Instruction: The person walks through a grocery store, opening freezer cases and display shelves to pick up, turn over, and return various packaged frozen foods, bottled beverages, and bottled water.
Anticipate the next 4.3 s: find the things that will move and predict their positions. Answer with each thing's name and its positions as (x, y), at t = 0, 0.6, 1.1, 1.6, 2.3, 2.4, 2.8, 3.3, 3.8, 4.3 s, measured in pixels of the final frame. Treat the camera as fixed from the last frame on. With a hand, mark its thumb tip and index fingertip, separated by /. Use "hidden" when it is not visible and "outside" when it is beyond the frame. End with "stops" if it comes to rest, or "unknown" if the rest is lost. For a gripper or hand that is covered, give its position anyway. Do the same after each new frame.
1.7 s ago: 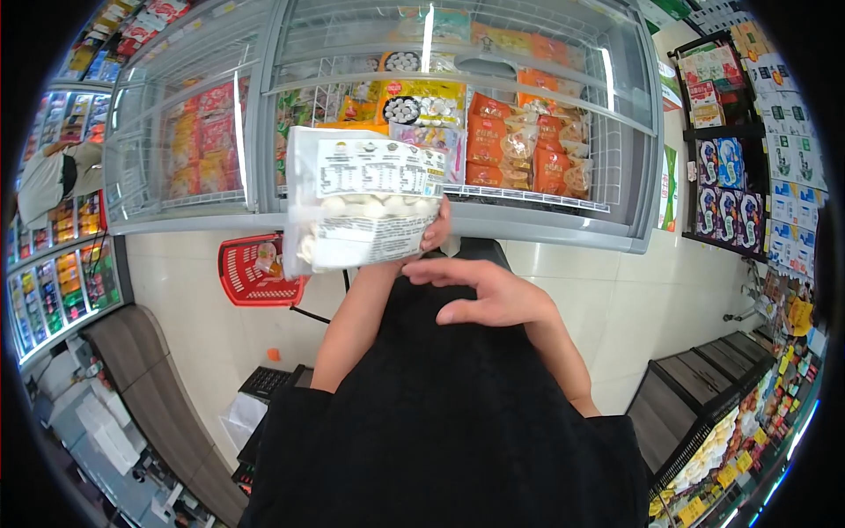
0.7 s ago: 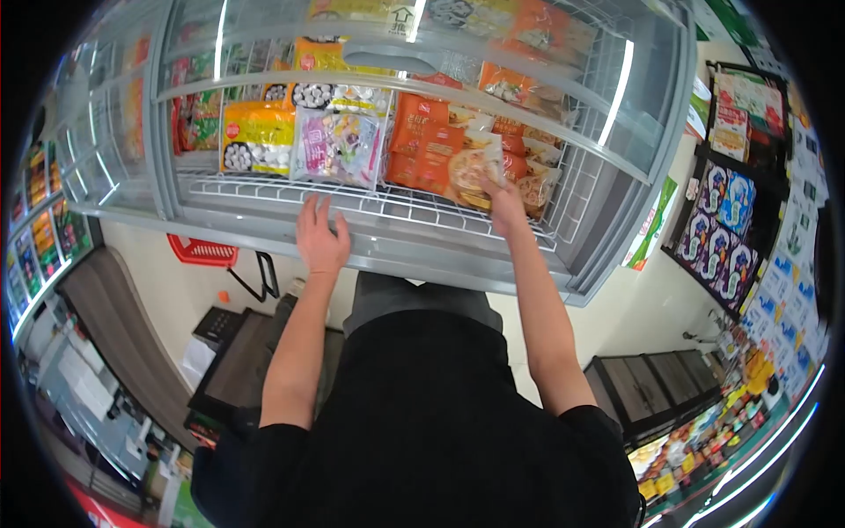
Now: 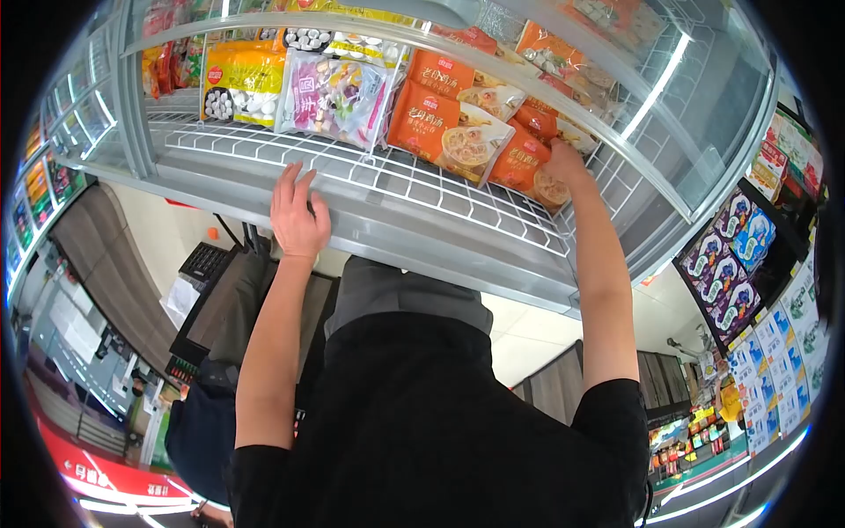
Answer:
orange wonton bag: (531, 169) (537, 219) (284, 330) (324, 354) (328, 377) (331, 369) (203, 322) (304, 250) (443, 222) (530, 159)
left hand: (314, 194)/(313, 172) (329, 200)/(316, 176) (223, 352)/(261, 300) (134, 401)/(163, 388) (208, 393)/(236, 377) (210, 376)/(240, 354) (202, 339)/(272, 356) (240, 234)/(259, 217) (413, 265)/(413, 229) (549, 195)/(545, 170)
right hand: (541, 166)/(549, 145) (558, 259)/(573, 246) (407, 404)/(441, 342) (374, 434)/(395, 396) (392, 436)/(403, 395) (390, 440)/(402, 397) (272, 518)/(225, 477) (317, 444)/(314, 389) (515, 271)/(512, 246) (563, 281)/(564, 268)

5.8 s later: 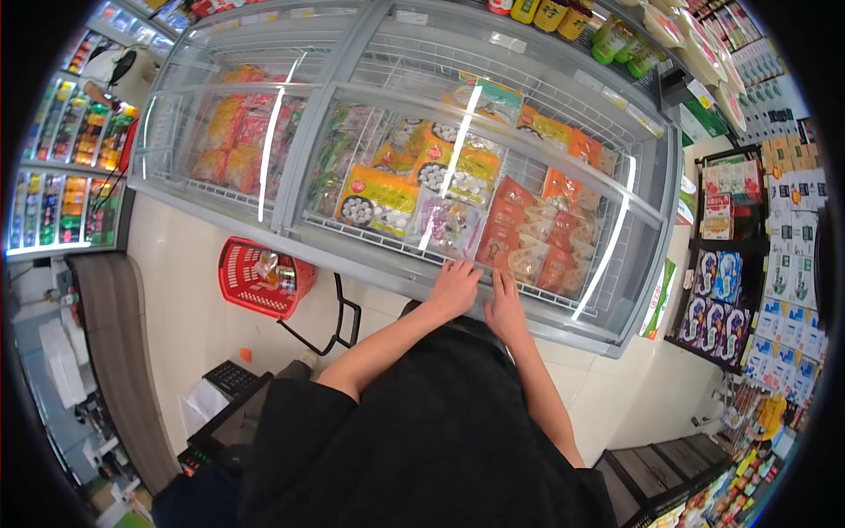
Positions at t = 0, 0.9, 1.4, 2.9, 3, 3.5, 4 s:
sliding glass freezer lid: (473, 201) (516, 212) stops
red wheeled shopping basket: (265, 277) (270, 286) (266, 283) (321, 317) (345, 331) (440, 356) (489, 364)
left hand: (473, 286)/(480, 273) (363, 338)/(351, 338) (349, 341)/(334, 334) (398, 385)/(392, 391) (433, 404)/(426, 412) (533, 421)/(529, 425) (584, 415)/(583, 420)
right hand: (489, 303)/(499, 270) (531, 406)/(534, 400) (490, 445)/(487, 443) (539, 455)/(534, 451) (540, 462)/(536, 460) (546, 474)/(542, 474) (612, 466)/(609, 465)

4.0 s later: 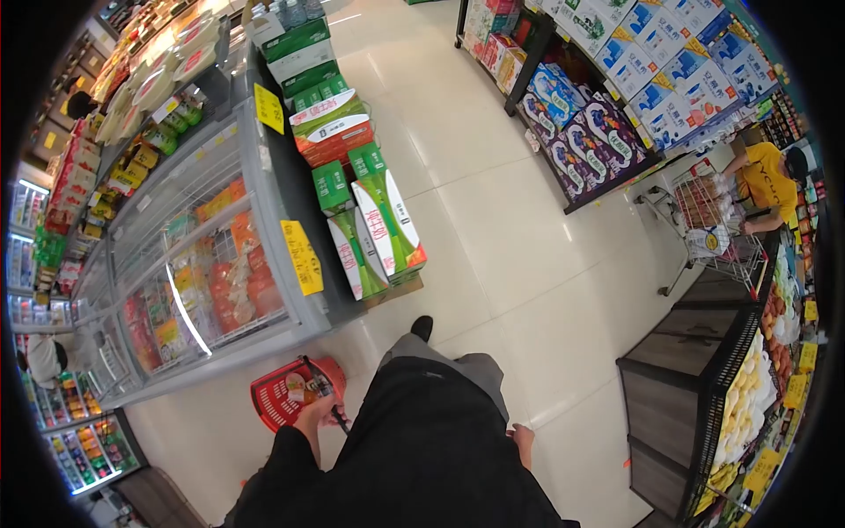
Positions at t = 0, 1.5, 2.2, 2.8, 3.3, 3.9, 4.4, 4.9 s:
red wheeled shopping basket: (297, 393) (475, 267) (494, 128) (444, 41) (399, 18) outside outside (362, 3)
left hand: (342, 403)/(340, 409) (539, 297)/(544, 304) (533, 158)/(540, 162) (424, 72)/(431, 71) (384, 55)/(391, 54) (378, 16)/(383, 14) (365, 5)/(372, 6) (358, 3)/(366, 5)
right hand: (514, 424)/(511, 424) (582, 176)/(581, 179) (511, 69)/(512, 74) (508, 59)/(509, 61) (461, 23)/(461, 24) outside outside outside

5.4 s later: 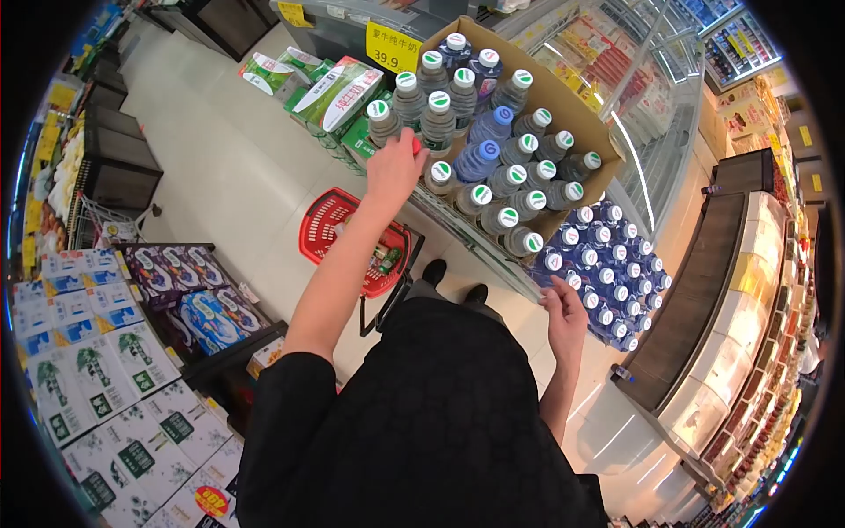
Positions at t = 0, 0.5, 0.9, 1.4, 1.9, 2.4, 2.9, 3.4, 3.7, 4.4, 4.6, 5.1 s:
red-capped water bottle: (415, 153) (440, 186) (462, 219) (461, 216) (447, 219) (401, 134) (417, 156) stops
green-label water bottle: (523, 243) (523, 243) (523, 243) (523, 243) (523, 243) (523, 243) (523, 243) (523, 242) (569, 249) (538, 262) (557, 251) (520, 241)
left hand: (429, 151)/(410, 140) (419, 129)/(404, 129) (459, 158)/(448, 166) (451, 150)/(443, 161) (437, 158)/(427, 166) (412, 100)/(396, 81) (420, 142)/(419, 128) (436, 160)/(440, 136) (499, 226)/(504, 211) (488, 237)/(507, 266) (460, 227)/(474, 234) (399, 269)/(397, 286)
right hand: (553, 292)/(556, 277) (515, 272)/(505, 237) (506, 264)/(469, 242) (465, 286)/(474, 232) (487, 264)/(461, 243) (508, 271)/(505, 246) (535, 260)/(541, 244) (521, 240)/(537, 231) (622, 240)/(619, 245) (596, 242)/(587, 250) (596, 242)/(599, 242) (516, 241)/(531, 234)

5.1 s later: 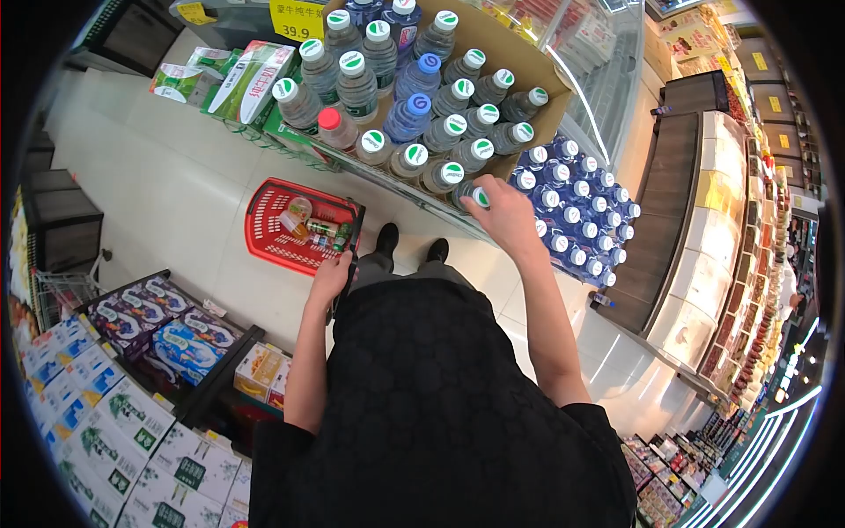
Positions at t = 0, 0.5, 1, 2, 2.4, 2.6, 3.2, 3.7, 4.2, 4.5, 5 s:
red wheeled shopping basket: (302, 228) (310, 225) (384, 256) (387, 267) stops
blue Ganten water bottle: hidden hidden (582, 264) (579, 262) (613, 298) (612, 297) (612, 304) (606, 309) (599, 295) (592, 283) (593, 269)
left hand: (349, 251)/(352, 270) (368, 253)/(363, 273) (445, 294)/(432, 315) (518, 304)/(511, 299) (557, 280)/(574, 296) (564, 305)/(583, 325) (588, 352)/(593, 324) (579, 344)/(596, 340) (569, 320)/(577, 322) (555, 295)/(567, 300) (575, 291)/(558, 269)
right hand: (467, 199)/(483, 188) (553, 245)/(564, 237) (608, 278)/(613, 268) (570, 262)/(583, 253) (666, 304)/(663, 298) (668, 268)/(660, 274) (664, 262)/(648, 267) (661, 285)/(651, 282) (659, 283)/(647, 278) (653, 287)/(645, 277) (618, 278)/(629, 268)

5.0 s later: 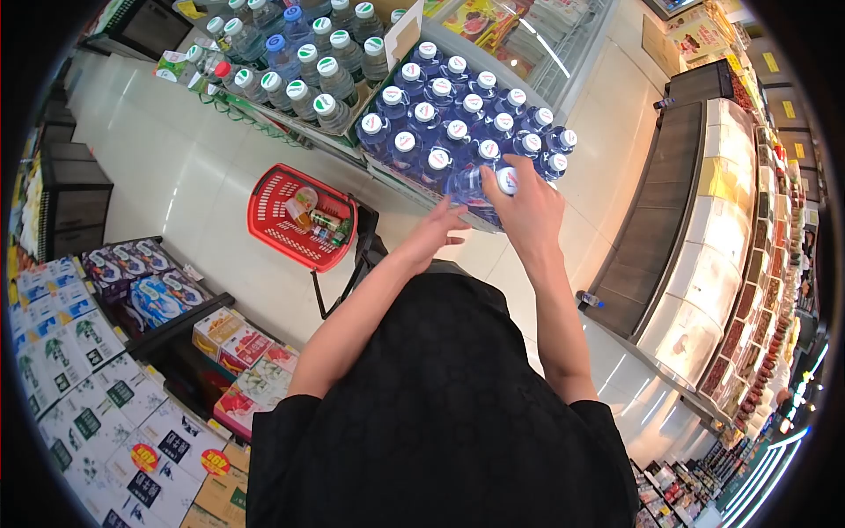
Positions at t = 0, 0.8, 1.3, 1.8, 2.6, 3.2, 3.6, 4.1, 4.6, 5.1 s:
red wheeled shopping basket: (302, 218) (302, 218) (302, 214) (305, 220) (304, 234) (385, 280) (447, 292) (473, 277) (533, 263) (610, 218)
blue Ganten water bottle: (478, 185) (478, 180) (465, 189) (460, 184) (460, 184) (460, 184) (460, 184) hidden hidden hidden
left hand: (459, 216)/(450, 199) (473, 216)/(476, 203) (351, 238)/(347, 232) (347, 249)/(352, 269) (325, 285)/(322, 311) (433, 323)/(438, 350) (506, 326)/(512, 356) (536, 313)/(542, 342) (603, 266)/(613, 283) (642, 166)/(650, 177)
right hand: (485, 171)/(511, 163) (470, 160)/(501, 163) (453, 180)/(476, 179) (520, 256)/(529, 255) (505, 380)/(507, 382) (576, 407)/(572, 409) (611, 362)/(607, 363) (662, 281)/(658, 284) (683, 191)/(679, 193) (687, 157)/(684, 161)

